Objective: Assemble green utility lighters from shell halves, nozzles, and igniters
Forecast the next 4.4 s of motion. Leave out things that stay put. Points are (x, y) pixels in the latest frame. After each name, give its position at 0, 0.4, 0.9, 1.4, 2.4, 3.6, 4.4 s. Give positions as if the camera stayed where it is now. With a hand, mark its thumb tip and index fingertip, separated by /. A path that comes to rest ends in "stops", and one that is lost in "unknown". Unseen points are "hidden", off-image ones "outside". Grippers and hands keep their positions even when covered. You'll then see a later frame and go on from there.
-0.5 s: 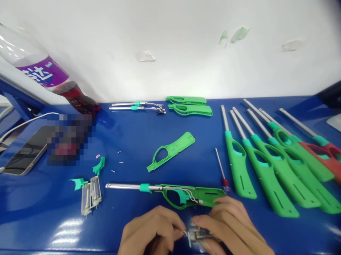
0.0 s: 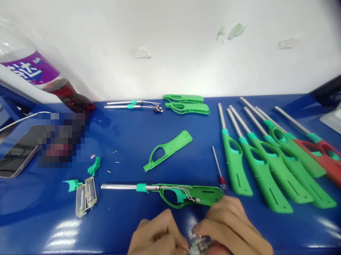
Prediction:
open green lighter shell with nozzle: (177, 194) (177, 194) (184, 194) (184, 196) stops

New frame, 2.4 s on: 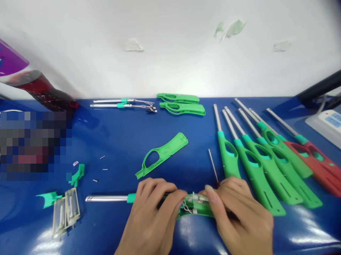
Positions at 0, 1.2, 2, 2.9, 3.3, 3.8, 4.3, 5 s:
left hand: (172, 197)/(187, 195) (174, 198)/(188, 200) (174, 198)/(188, 202) (173, 199)/(189, 202) (174, 197)/(185, 199) (169, 198)/(184, 202) (171, 201)/(185, 203) (171, 201)/(186, 205)
right hand: (207, 191)/(205, 202) (208, 190)/(205, 203) (209, 193)/(203, 204) (208, 194)/(200, 204) (210, 194)/(202, 196) (206, 197)/(199, 191) (206, 197)/(200, 193) (207, 199)/(201, 196)

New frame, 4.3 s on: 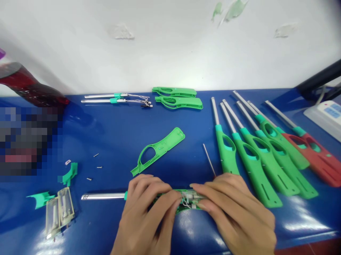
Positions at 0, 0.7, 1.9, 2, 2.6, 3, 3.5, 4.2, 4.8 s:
left hand: (168, 197)/(182, 199) (167, 197)/(182, 201) (167, 191)/(180, 191) (168, 191)/(181, 190) (171, 192)/(184, 192) (169, 193)/(184, 194) (168, 198)/(184, 199) (171, 192)/(183, 190) (170, 194)/(183, 197)
right hand: (203, 192)/(196, 189) (204, 194)/(197, 192) (198, 190)/(195, 186) (200, 189)/(196, 185) (201, 193)/(195, 192) (200, 194)/(195, 194) (199, 197)/(194, 198) (202, 194)/(197, 194) (203, 195)/(195, 195)

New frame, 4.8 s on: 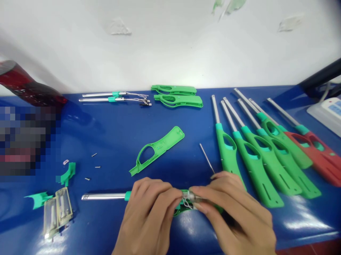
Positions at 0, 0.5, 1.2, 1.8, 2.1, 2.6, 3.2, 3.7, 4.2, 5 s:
clear plastic fuel tank: (199, 198) (198, 200) (197, 195) (204, 197) stops
small screwdriver with red and blue handle: (213, 170) (213, 170) (213, 170) (213, 170) (213, 170) (214, 174) (212, 177) (215, 179) stops
left hand: (168, 194)/(182, 197) (169, 196)/(183, 200) (158, 199)/(172, 184) (163, 207)/(170, 194) (166, 212)/(175, 200) (171, 210)/(182, 197) (169, 212)/(181, 198) (168, 209)/(186, 199) (168, 211)/(186, 201) (172, 210)/(184, 203)
right hand: (202, 196)/(194, 196) (200, 197)/(194, 198) (198, 197)/(192, 191) (206, 200)/(199, 188) (206, 200)/(197, 190) (208, 197)/(194, 189) (222, 200)/(195, 190) (223, 201)/(198, 189) (224, 201)/(196, 189) (211, 210)/(197, 213)

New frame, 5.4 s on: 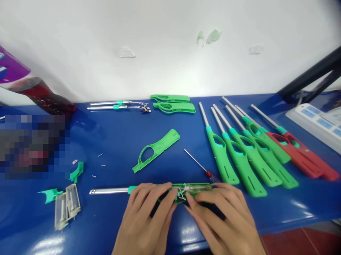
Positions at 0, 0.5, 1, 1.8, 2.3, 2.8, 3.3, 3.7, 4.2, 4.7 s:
left hand: (166, 201)/(179, 192) (166, 200)/(175, 187) (166, 198)/(172, 186) (166, 199)/(172, 187) (166, 200)/(172, 188) (169, 199)/(175, 189) stops
right hand: (198, 202)/(189, 206) (195, 198)/(186, 197) (195, 199)/(186, 197) (197, 195)/(188, 199) (191, 197)/(185, 201) (201, 202)/(184, 196) (195, 205)/(188, 198) (195, 204)/(185, 197) (196, 229)/(190, 214) (234, 206)/(214, 173)

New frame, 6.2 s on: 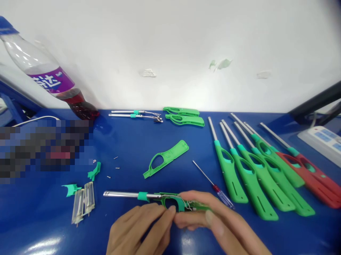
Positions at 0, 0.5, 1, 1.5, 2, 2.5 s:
left hand: (163, 217)/(172, 214) (148, 200)/(156, 196) unknown

